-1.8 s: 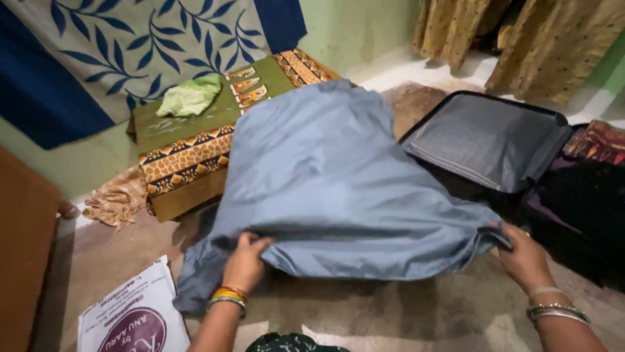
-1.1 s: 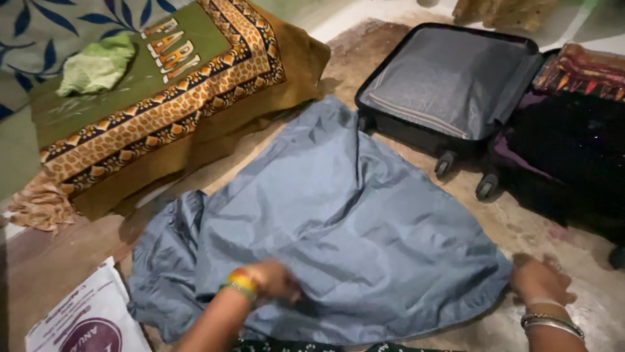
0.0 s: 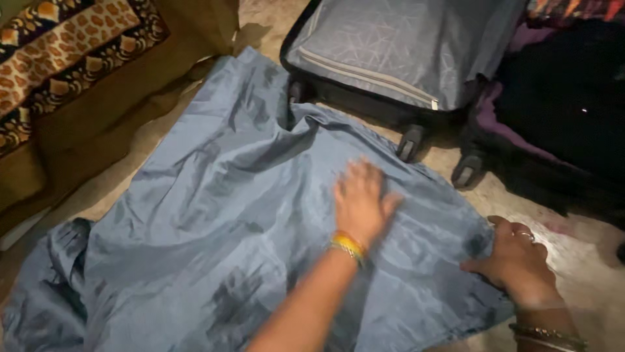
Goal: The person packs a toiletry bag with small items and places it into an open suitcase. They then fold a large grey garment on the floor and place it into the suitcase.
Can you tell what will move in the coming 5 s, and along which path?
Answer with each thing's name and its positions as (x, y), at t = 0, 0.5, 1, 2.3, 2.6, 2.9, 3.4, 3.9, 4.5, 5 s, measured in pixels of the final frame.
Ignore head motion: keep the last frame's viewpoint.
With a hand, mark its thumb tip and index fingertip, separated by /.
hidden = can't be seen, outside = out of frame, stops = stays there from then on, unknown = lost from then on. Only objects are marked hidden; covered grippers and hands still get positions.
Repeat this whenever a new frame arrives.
large blue-grey satin garment: (259, 240) (273, 269) (293, 288) (304, 295) (324, 297) (331, 292) (328, 285) (311, 282) (310, 285) (323, 265)
left hand: (401, 198)/(377, 165) (483, 346)/(470, 281) outside outside (357, 243)/(334, 221) (370, 228)/(340, 196) (349, 182)/(335, 182) (290, 223)/(266, 202) (324, 235)/(316, 220) (315, 114)/(319, 99)
right hand: (461, 268)/(490, 224) (503, 260)/(501, 248) (525, 276)/(509, 267) (486, 280)/(495, 260) (506, 291)/(535, 249) (430, 270)/(439, 236) (478, 257)/(502, 239) (464, 268)/(480, 255) (407, 291)/(423, 244) (460, 272)/(465, 261)

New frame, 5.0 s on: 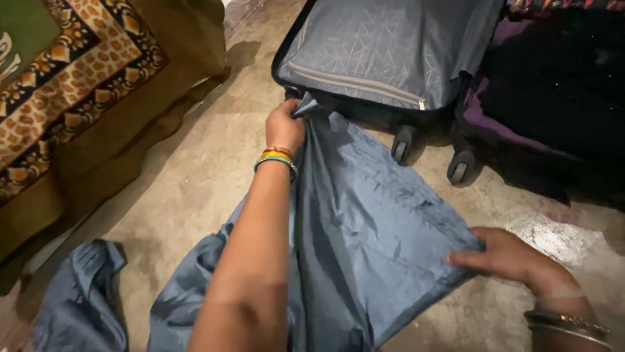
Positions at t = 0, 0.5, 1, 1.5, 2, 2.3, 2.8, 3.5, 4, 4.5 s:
large blue-grey satin garment: (317, 259) (323, 251) (306, 263) (275, 290) (284, 291) (267, 282) (262, 282) (266, 279) (265, 296) (239, 304)
left hand: (297, 117)/(300, 103) (322, 119)/(317, 113) (367, 182)/(348, 163) (347, 292)/(331, 267) (200, 294)/(193, 283) (167, 325)/(143, 310) (272, 325)/(244, 307) (177, 270)/(167, 258) (264, 312)/(242, 271) (306, 249)/(292, 234)
right hand: (448, 253)/(455, 243) (477, 254)/(493, 261) (385, 242)/(400, 201) (397, 242)/(412, 203) (336, 253)/(341, 215) (331, 237)/(343, 205) (356, 247)/(370, 214) (359, 257)/(386, 222) (333, 283)/(351, 241) (385, 284)/(404, 241)

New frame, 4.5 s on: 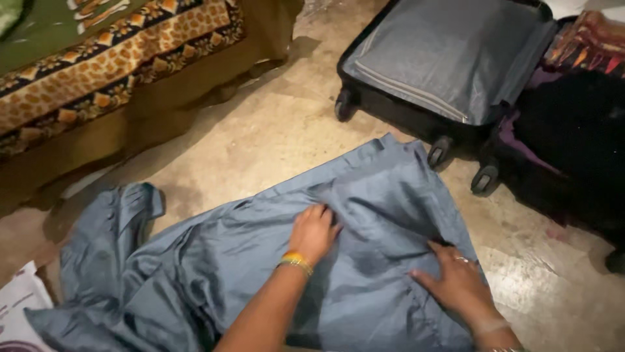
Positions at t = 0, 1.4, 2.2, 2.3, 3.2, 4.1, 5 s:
large blue-grey satin garment: (273, 259) (281, 271) (306, 244) (304, 243) (291, 277) (347, 250) (337, 227)
left hand: (341, 225)/(331, 210) (409, 282)/(417, 264) (406, 144)/(397, 142) (415, 173)/(407, 174) (386, 266)/(365, 229) (358, 214)/(341, 199) (280, 228)/(251, 219)
right hand: (411, 268)/(432, 237) (474, 212)/(432, 214) (425, 225)/(414, 225) (442, 218)/(430, 215) (452, 261)/(478, 248) (427, 236)/(450, 212) (425, 236)/(454, 212)

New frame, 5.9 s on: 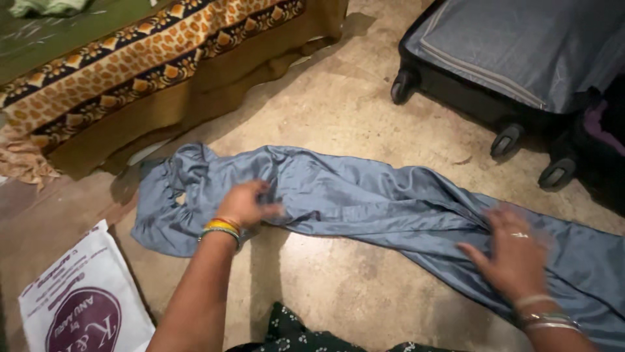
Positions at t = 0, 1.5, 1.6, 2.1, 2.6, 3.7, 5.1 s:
large blue-grey satin garment: (371, 205) (376, 222) (379, 219) (387, 225) (388, 228) (385, 248) (418, 210)
left hand: (278, 208)/(264, 185) (360, 224)/(359, 198) (347, 214)/(346, 188) (431, 247)/(425, 215) (435, 249)/(422, 215) (489, 288)/(457, 243) (354, 252)/(338, 225)
right hand: (456, 246)/(484, 210) (410, 241)/(417, 211) (407, 241)/(418, 210) (481, 238)/(487, 210) (526, 219)/(512, 192) (601, 293)/outside (411, 238)/(423, 200)

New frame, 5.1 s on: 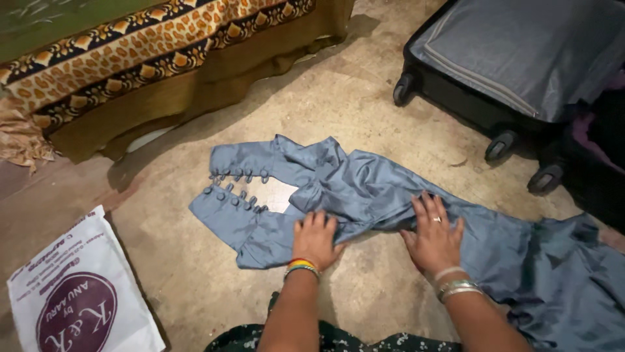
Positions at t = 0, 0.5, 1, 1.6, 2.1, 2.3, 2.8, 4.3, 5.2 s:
large blue-grey satin garment: (410, 205) (406, 183) (410, 200) (392, 201) (409, 223) (409, 228) (372, 206) (350, 160) (329, 200)
left hand: (346, 242)/(333, 215) (307, 163)/(298, 150) (291, 180)/(292, 173) (281, 47)/(275, 19) (319, 194)/(305, 168) (314, 181)/(298, 180) (258, 168)/(236, 171) (295, 117)/(289, 102) (239, 145)/(217, 138)
right hand: (402, 232)/(416, 196) (406, 185)/(405, 173) (401, 218)/(402, 194) (388, 179)/(400, 151) (425, 232)/(446, 204) (420, 236)/(444, 204) (320, 162)/(332, 156) (332, 68)/(326, 48) (227, 206)/(236, 188)

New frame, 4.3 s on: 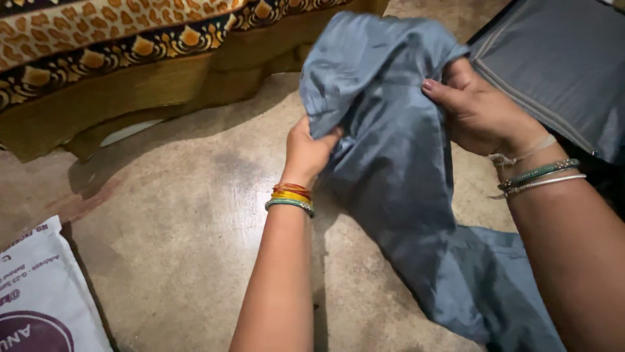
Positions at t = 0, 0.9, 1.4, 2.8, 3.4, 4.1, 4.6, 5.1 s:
large blue-grey satin garment: (410, 196) (359, 228) (363, 242) (371, 211) (343, 197) (283, 217) (275, 280) (273, 274)
left hand: (344, 128)/(337, 107) (259, 145)/(229, 131) (244, 164)/(226, 138) (335, 151)/(313, 149) (223, 67)/(242, 70) (55, 214)/(78, 211) (240, 163)/(202, 114) (202, 156)/(99, 156)
right hand: (424, 82)/(412, 52) (238, 222)/(251, 199) (428, 223)/(432, 208) (380, 144)/(382, 151) (389, 71)/(372, 75) (213, 115)/(214, 43) (224, 123)/(222, 95) (191, 51)/(234, 10)

